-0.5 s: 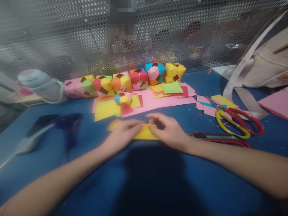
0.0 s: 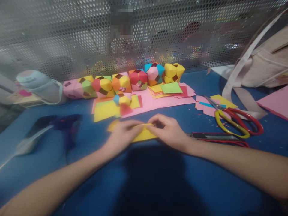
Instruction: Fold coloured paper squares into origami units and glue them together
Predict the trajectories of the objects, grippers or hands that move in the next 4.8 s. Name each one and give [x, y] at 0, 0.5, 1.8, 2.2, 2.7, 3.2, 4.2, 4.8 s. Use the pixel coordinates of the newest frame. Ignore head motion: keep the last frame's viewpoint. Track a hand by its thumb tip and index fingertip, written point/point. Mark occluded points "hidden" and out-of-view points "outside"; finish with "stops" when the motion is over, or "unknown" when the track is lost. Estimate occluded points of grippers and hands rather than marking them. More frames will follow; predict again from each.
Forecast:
yellow folded origami paper: [145, 133] [143, 132] [144, 132] [144, 139] [144, 139] [146, 136] [146, 132] [146, 133]
left hand: [144, 126]/[146, 127] [142, 125]/[144, 125] [141, 126]/[144, 125] [145, 129]/[145, 133] [142, 131]/[143, 134] [143, 132]/[142, 131] [144, 129]/[139, 127] [145, 128]/[139, 128]
right hand: [148, 126]/[148, 127] [148, 125]/[147, 126] [150, 124]/[147, 128] [148, 127]/[146, 133] [146, 131]/[144, 132] [148, 128]/[147, 127] [149, 127]/[150, 126] [151, 126]/[151, 129]

